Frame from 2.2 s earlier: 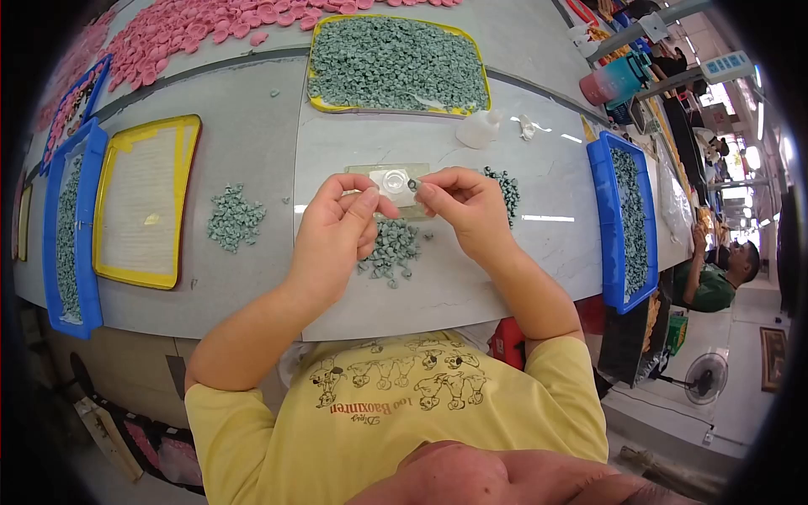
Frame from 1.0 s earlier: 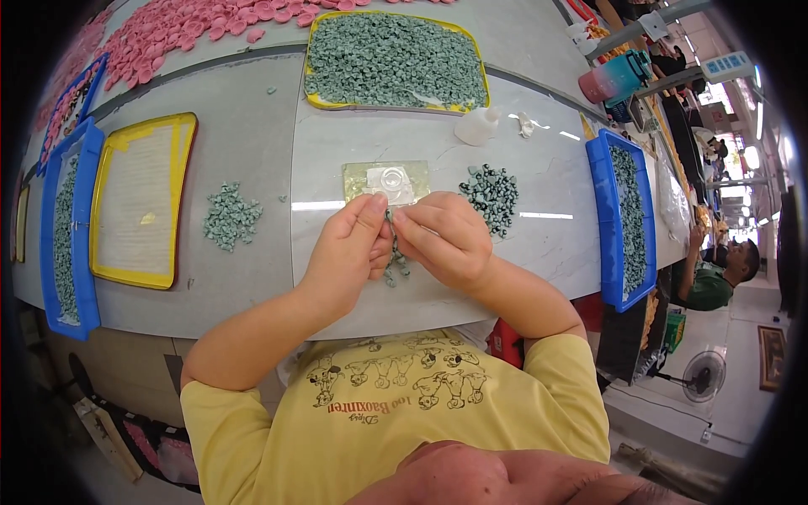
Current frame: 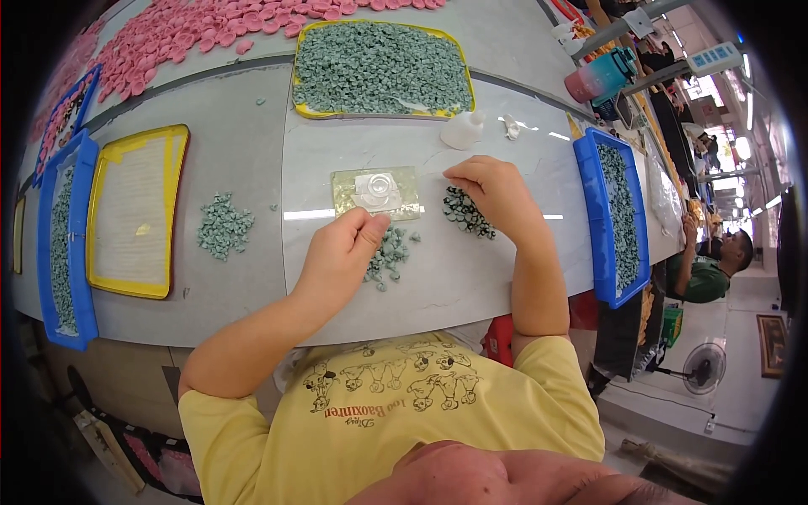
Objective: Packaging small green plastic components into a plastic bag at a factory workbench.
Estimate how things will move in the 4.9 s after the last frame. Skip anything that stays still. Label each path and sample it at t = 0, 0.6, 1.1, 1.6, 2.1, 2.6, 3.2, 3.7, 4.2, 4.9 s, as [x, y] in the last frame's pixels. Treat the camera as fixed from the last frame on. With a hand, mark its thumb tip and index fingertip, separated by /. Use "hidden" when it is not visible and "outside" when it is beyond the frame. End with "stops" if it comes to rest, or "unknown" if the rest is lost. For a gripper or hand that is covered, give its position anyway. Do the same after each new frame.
small dark green plastic shell: hidden hidden [391, 213] [383, 223] [386, 198] [380, 184] [380, 185] [364, 205] [359, 212] hidden
small green plastic insert: hidden hidden hidden hidden hidden hidden [349, 195] [356, 206] [356, 212] hidden
left hand: [380, 217]/[367, 245] [364, 211]/[378, 214] [381, 214]/[394, 233] [375, 212]/[383, 241] [363, 208]/[373, 227] [337, 186]/[341, 187] [337, 188]/[349, 195] [349, 192]/[348, 225] [347, 196]/[353, 226] [352, 200]/[349, 225]
right hand: [460, 180]/[453, 173] [440, 188]/[437, 178] [398, 224]/[391, 203] [396, 227]/[389, 212] [405, 216]/[393, 202] [410, 204]/[388, 181] [389, 194]/[386, 183] [382, 218]/[374, 206] [375, 228]/[365, 212] [386, 214]/[375, 198]

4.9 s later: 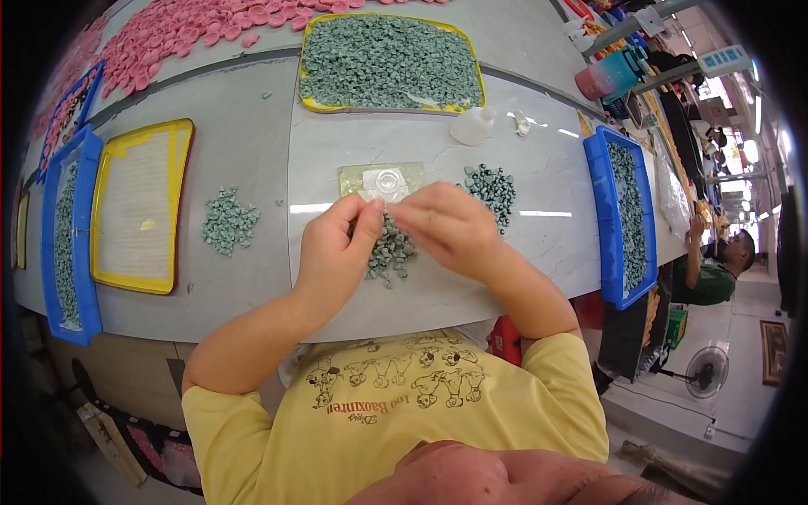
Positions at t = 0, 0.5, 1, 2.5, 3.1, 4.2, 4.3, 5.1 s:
small dark green plastic shell: hidden hidden hidden [425, 201] [414, 185] [409, 192] [407, 193] [381, 213]
handful of small green plastic pieces: hidden [352, 229] [332, 242] [375, 248] hidden hidden hidden hidden
left hand: [374, 204]/[369, 229] [360, 195]/[367, 221] [345, 188]/[353, 204] [381, 216]/[408, 201] [350, 183]/[368, 198] [370, 193]/[381, 211] [369, 193]/[380, 215] [373, 196]/[356, 237]
right hand: [409, 218]/[400, 202] [457, 199]/[450, 192] [438, 196]/[430, 185] [439, 207]/[433, 194] [438, 203]/[425, 188] [421, 199]/[414, 195] [419, 201]/[413, 196] [400, 231]/[392, 215]

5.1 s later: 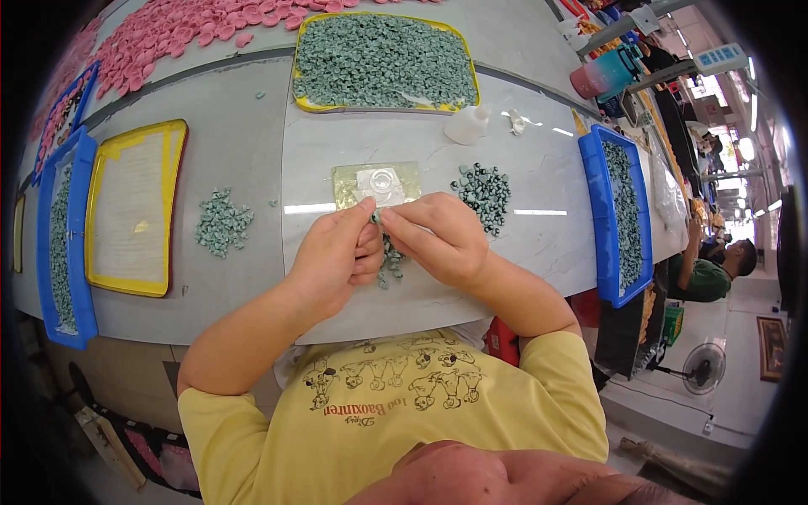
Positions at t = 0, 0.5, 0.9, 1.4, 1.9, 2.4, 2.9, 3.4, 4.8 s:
left hand: [369, 199]/[353, 240] [359, 200]/[363, 238] [389, 220]/[372, 249] [385, 232]/[371, 248] [367, 213]/[362, 217] [400, 220]/[403, 209] [400, 217]/[408, 209] [410, 223]/[413, 207] [425, 224]/[436, 206]
right hand: [396, 234]/[389, 218] [391, 236]/[381, 222] [500, 182]/[453, 185] unknown

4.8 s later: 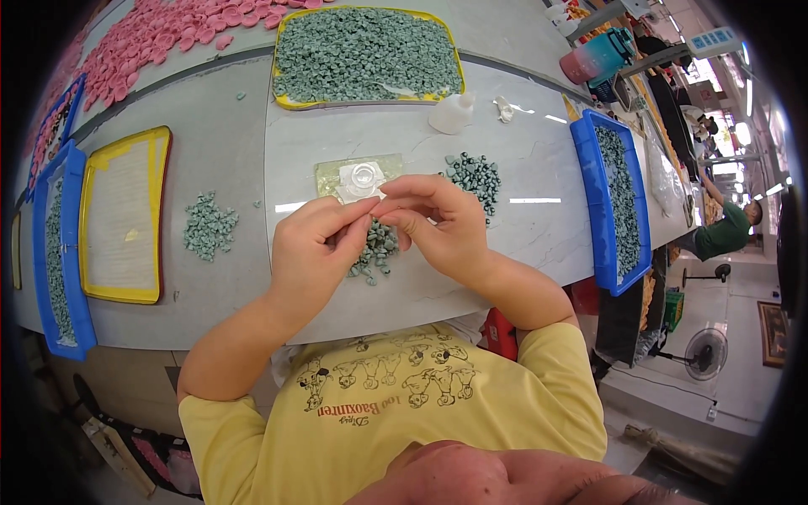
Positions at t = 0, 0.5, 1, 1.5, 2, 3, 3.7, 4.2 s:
left hand: [361, 225]/[373, 200] [344, 224]/[354, 209] [336, 222]/[341, 199] [363, 227]/[378, 212] [372, 222]/[387, 212] [377, 206]/[390, 200] [380, 207]/[393, 200] [408, 234]/[395, 222]
right hand: [392, 216]/[387, 187] [377, 231]/[374, 202] [372, 208]/[374, 181] [383, 221]/[377, 196] [390, 220]/[386, 199] [396, 206]/[385, 194] [396, 208]/[378, 191] [413, 222]/[405, 207]

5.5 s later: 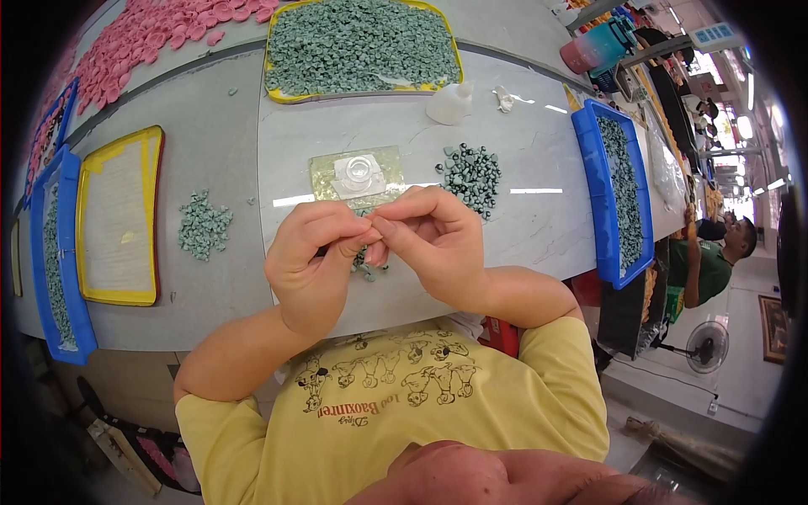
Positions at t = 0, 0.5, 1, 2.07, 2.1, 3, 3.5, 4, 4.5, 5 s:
left hand: [363, 233]/[361, 225] [398, 224]/[405, 220] [414, 208]/[424, 208] [410, 221]/[413, 216] [409, 220]/[414, 216] [413, 207]/[423, 207] [399, 225]/[399, 226] [414, 235]/[404, 224] [410, 194]/[411, 191] [327, 270]/[321, 229]
right hand: [385, 228]/[384, 215] [423, 224]/[422, 210] [441, 217]/[441, 203] [437, 220]/[431, 207] [437, 220]/[431, 207] [436, 218]/[434, 205] [424, 229]/[422, 215] [435, 227]/[427, 217] [480, 282]/[475, 266] outside

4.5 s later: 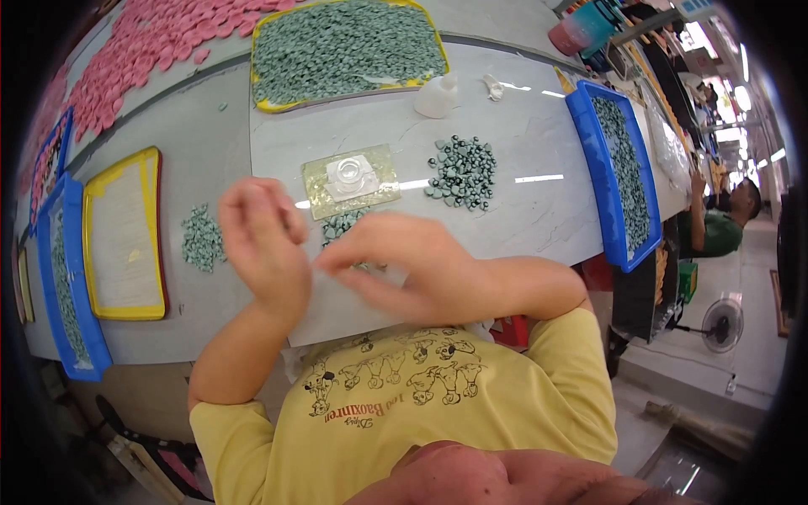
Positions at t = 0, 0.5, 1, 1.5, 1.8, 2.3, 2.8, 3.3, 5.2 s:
handful of small green plastic pieces: hidden [228, 293] [138, 313] [75, 326] [87, 294] [83, 271] [80, 249] [79, 227] hidden
small dark green plastic shell: hidden hidden hidden hidden hidden hidden hidden [140, 181] [91, 235]
left hand: [285, 198]/[288, 195] [228, 275]/[224, 240] [107, 300]/[122, 284] [62, 309]/[72, 294] [79, 276]/[83, 273] [86, 292]/[91, 310] [133, 284]/[127, 292] [77, 207]/[86, 214] [89, 237]/[90, 260]
right hand: [356, 279]/[342, 263] outside unknown

